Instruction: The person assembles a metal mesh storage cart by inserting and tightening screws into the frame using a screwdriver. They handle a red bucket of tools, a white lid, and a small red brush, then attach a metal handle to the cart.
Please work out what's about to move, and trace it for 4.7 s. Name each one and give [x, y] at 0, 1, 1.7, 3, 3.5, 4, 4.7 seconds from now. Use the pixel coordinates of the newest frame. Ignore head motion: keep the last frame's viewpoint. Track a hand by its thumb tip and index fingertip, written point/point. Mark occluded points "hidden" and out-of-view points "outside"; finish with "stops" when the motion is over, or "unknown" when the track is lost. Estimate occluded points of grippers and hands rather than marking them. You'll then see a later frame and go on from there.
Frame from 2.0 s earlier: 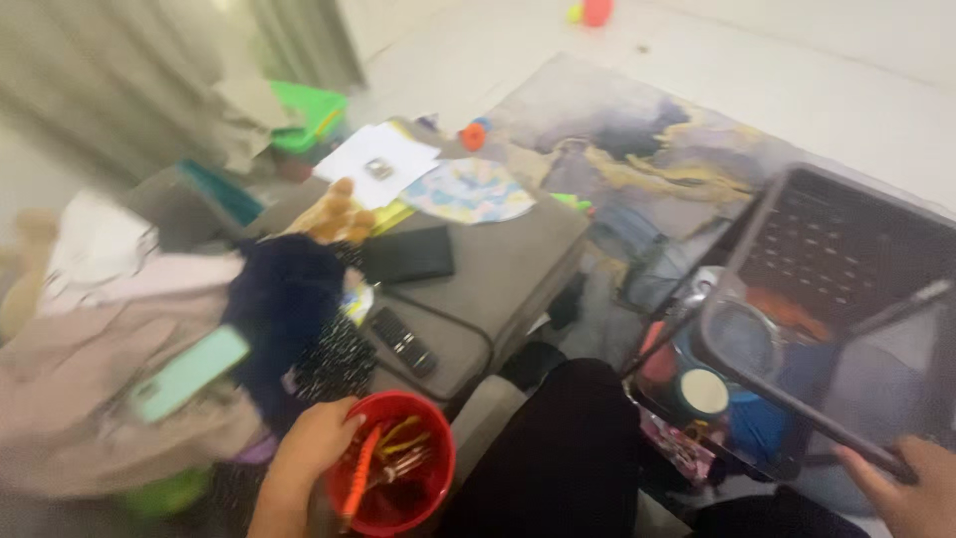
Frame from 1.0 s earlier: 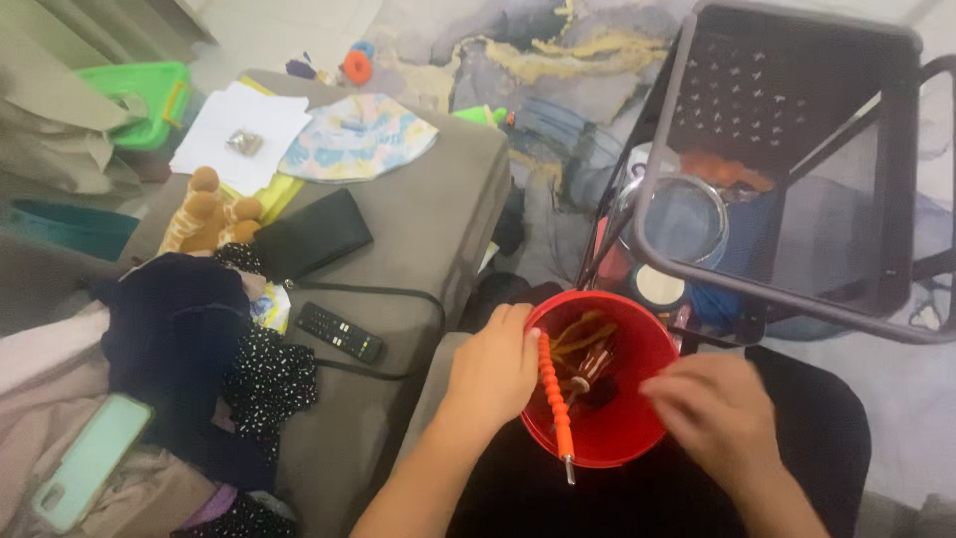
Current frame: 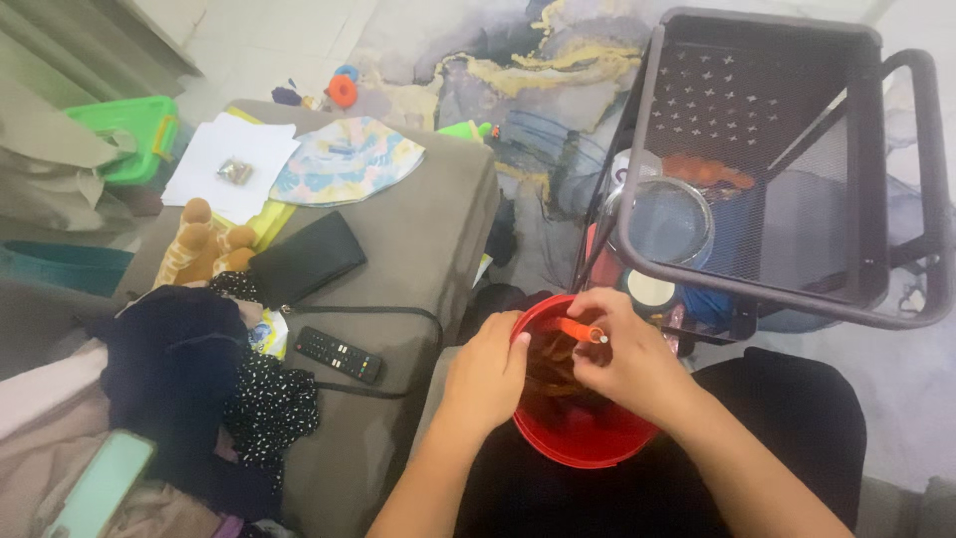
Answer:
red plastic bucket: [586, 383] [581, 373] [591, 374] [583, 378] [524, 370] [345, 324] [335, 303]
orange flexible screwdriver shaft: [583, 330] [541, 403] stops
small red and black brush-like hex key set: hidden hidden hidden hidden hidden [506, 345] [437, 236]
left hand: [524, 336]/[521, 317] [514, 332]/[514, 316] [526, 337]/[521, 320] [521, 337]/[515, 322] [452, 326]/[459, 308] [309, 330]/[306, 323] [353, 386]/[343, 380]
right hand: [578, 358]/[581, 312] [594, 351]/[578, 333] [595, 409]/[588, 410] [588, 363]/[594, 364] [565, 381]/[553, 365] [518, 339]/[517, 339] [446, 236]/[445, 235]

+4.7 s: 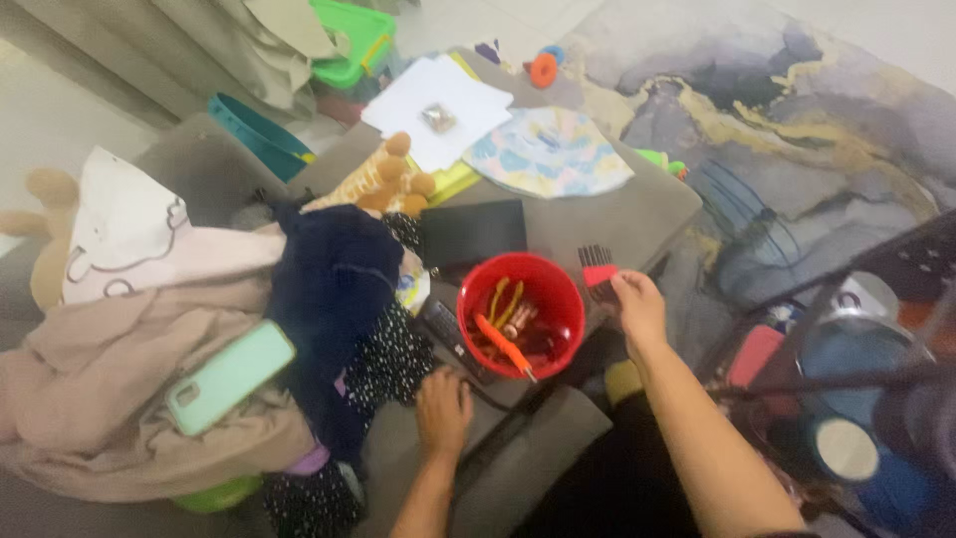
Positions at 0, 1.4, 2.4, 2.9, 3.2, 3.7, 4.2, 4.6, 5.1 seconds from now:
orange flexible screwdriver shaft: [505, 347] [515, 295] [548, 317] stops
small red and black brush-like hex key set: [599, 273] [575, 259] stops
yellow and black screwdriver: hidden hidden hidden [522, 326] [621, 350] outside outside outside outside
dark metal mesh storage cart: [874, 381] [874, 381] [874, 381] [874, 381] [874, 381] [874, 381] outside outside outside
left hand: [462, 381]/[455, 370] [469, 389]/[462, 372] [471, 389]/[463, 372] [470, 385]/[461, 368] [460, 381]/[450, 365] [541, 439]/[537, 416] [909, 427]/[941, 343] [899, 426]/[932, 347] [901, 430]/[937, 349]
right hand: [617, 282]/[614, 279] [519, 312]/[513, 303] [531, 362]/[527, 350] [518, 334]/[517, 343] [611, 354]/[606, 364] outside outside outside outside

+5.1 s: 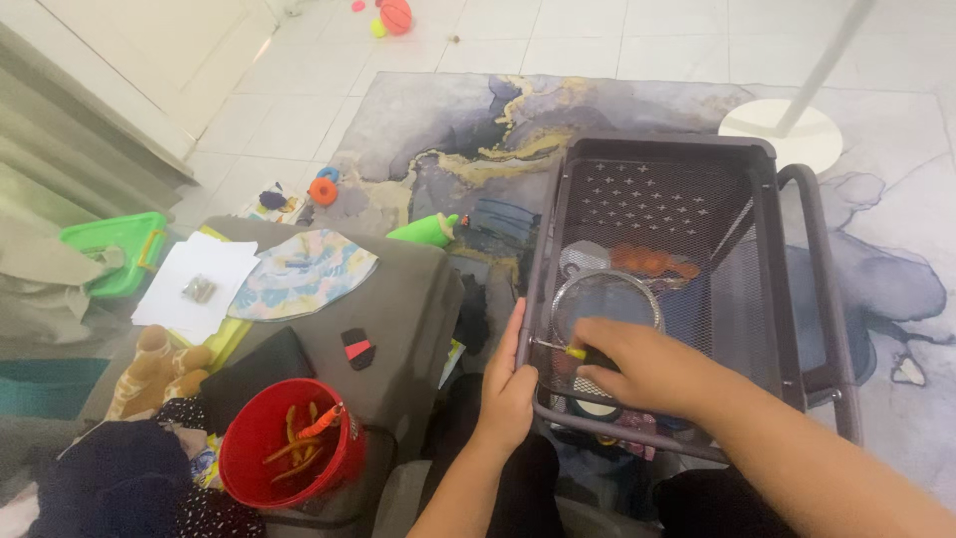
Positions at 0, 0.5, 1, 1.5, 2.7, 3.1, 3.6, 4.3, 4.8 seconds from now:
dark metal mesh storage cart: [672, 293] [671, 291] [670, 292] [664, 293] [656, 296] [647, 298] [647, 298] [650, 286] [644, 292]
right hand: [580, 378]/[581, 352] [577, 378]/[570, 355] [584, 365]/[584, 350] [578, 354]/[581, 363] [560, 362]/[590, 348] [552, 361]/[585, 358] [559, 373]/[586, 380] [564, 357]/[574, 357] [574, 362]/[574, 348]

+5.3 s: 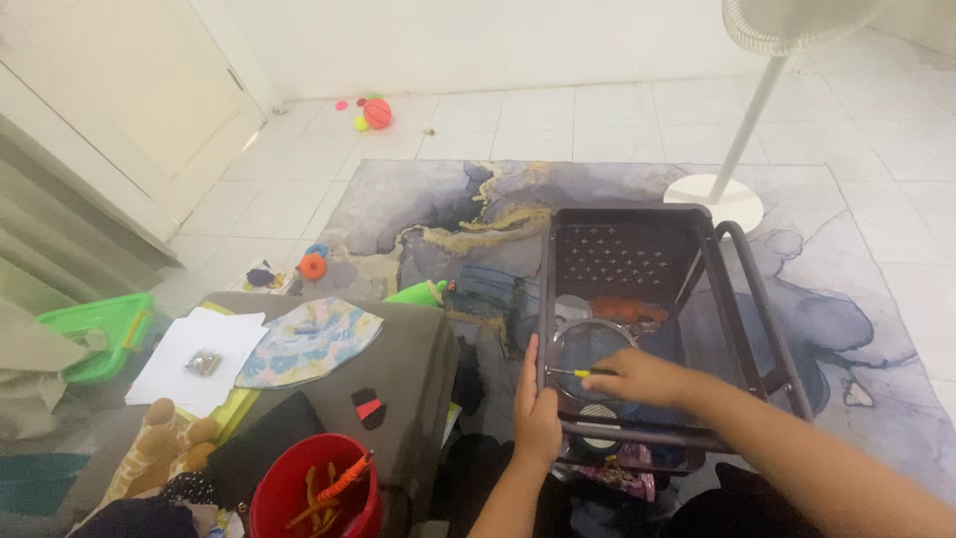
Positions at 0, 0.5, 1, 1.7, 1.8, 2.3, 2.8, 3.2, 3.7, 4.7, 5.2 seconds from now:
yellow and black screwdriver: [584, 374] [588, 370] [596, 378] [594, 369] [595, 373] stops
dark metal mesh storage cart: [642, 326] [649, 326] [660, 327] [660, 327] [662, 328] stops
left hand: [548, 390]/[533, 335] [554, 390]/[538, 334] [560, 392]/[546, 338] [559, 391]/[545, 336] [559, 391]/[546, 334] [561, 390]/[547, 335] [563, 391]/[549, 335] [563, 391]/[549, 335] [562, 392]/[556, 339] [565, 394]/[558, 344] [564, 378]/[566, 361]
right hand: [583, 384]/[601, 389] [608, 378]/[604, 376] [609, 395]/[613, 367] [610, 387]/[604, 365] [608, 389]/[606, 372] [622, 382]/[611, 357] [626, 386]/[612, 359] [625, 385]/[603, 361] [626, 388]/[607, 365] [623, 394]/[600, 368] [618, 387]/[601, 369]

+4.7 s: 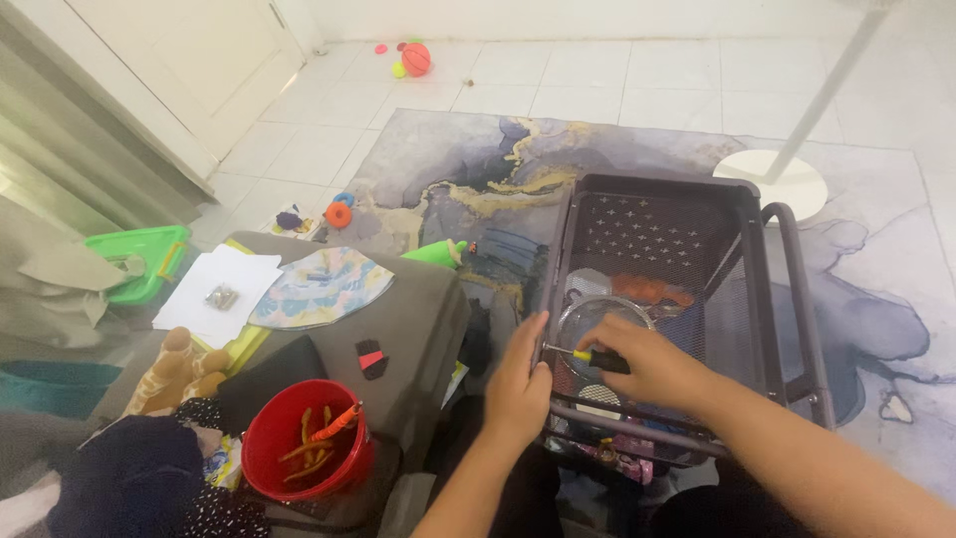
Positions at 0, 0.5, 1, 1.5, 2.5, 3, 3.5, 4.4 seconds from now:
yellow and black screwdriver: [584, 356] [581, 354] [584, 355] [585, 356] [599, 352] [634, 317] [680, 286] [636, 519]
left hand: [540, 369]/[541, 318] [543, 353]/[547, 336] [542, 354]/[545, 325] [546, 358]/[547, 321] [545, 363]/[547, 345] [546, 359]/[548, 343] [450, 391]/[456, 381] [501, 454]/[506, 452]
right hand: [603, 377]/[584, 347] [598, 370]/[584, 349] [600, 378]/[585, 349] [604, 378]/[586, 350] [619, 367]/[599, 348] [639, 335]/[630, 313] [688, 310]/[690, 288] [623, 511]/[614, 484]

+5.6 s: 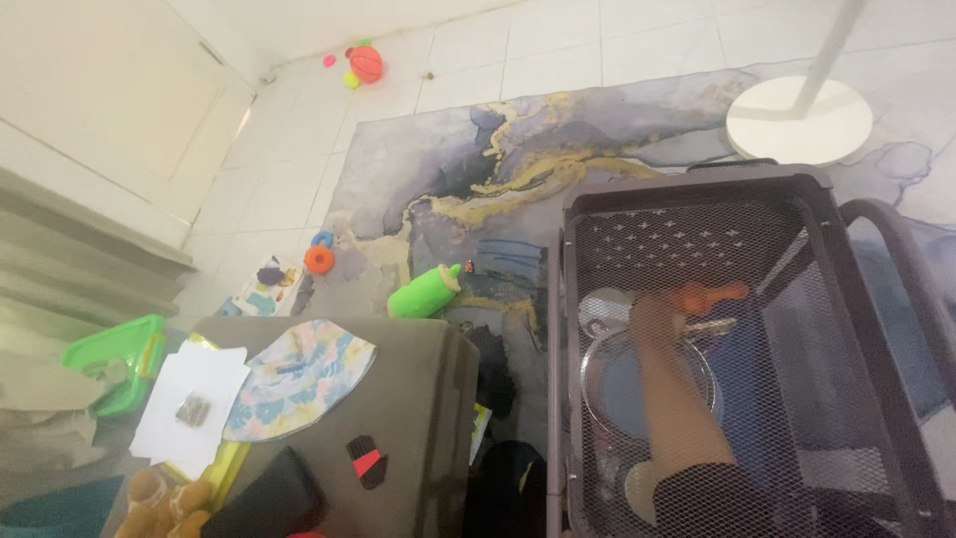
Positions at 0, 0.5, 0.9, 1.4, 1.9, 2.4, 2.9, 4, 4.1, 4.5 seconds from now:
yellow and black screwdriver: hidden [695, 310] [683, 428] outside outside [849, 328] [751, 341] [720, 394] [756, 392] hidden
round white lid: [608, 314] [647, 334] outside outside outside [763, 383] [699, 377] [422, 386] [398, 395] [367, 405]
dark metal mesh storage cart: [724, 359] [724, 359] [724, 359] [724, 359] [724, 359] [701, 381] [679, 372] [680, 318] stops
left hand: [578, 528]/[577, 512] outside/[596, 533] outside outside outside outside outside [399, 404]/[389, 390] [382, 410]/[368, 401] [365, 416]/[340, 429]
right hand: [632, 306]/[648, 300] [678, 328]/[690, 312] [659, 511]/[668, 482] outside outside [806, 357]/[822, 322] [734, 357]/[743, 331] [689, 404]/[689, 390] [701, 396]/[702, 382] unknown

